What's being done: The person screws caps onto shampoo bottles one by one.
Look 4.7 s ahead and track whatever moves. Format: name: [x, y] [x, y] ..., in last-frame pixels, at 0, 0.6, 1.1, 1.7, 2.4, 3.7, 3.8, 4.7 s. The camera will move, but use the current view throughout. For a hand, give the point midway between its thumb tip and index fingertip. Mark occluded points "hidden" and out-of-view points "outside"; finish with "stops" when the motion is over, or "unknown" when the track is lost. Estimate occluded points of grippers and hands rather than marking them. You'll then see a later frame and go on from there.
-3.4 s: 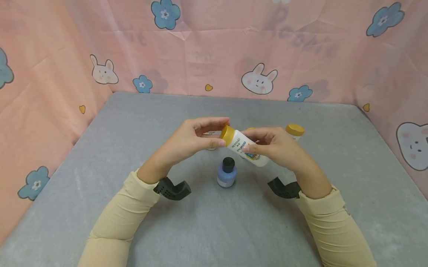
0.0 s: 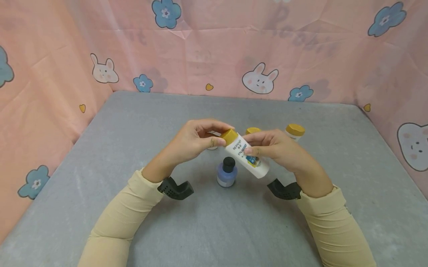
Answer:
white shampoo bottle with yellow cap: [245, 153] [244, 146] stops

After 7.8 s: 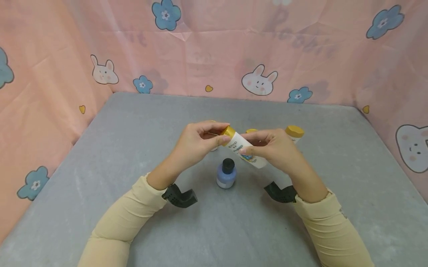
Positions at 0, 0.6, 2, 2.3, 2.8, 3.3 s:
white shampoo bottle with yellow cap: [243, 147] [245, 148] [242, 143] [239, 142] [216, 129] [191, 127]
left hand: [235, 134] [236, 133] [238, 131] [237, 130] [215, 115] [195, 115]
right hand: [245, 145] [245, 146] [246, 139] stops

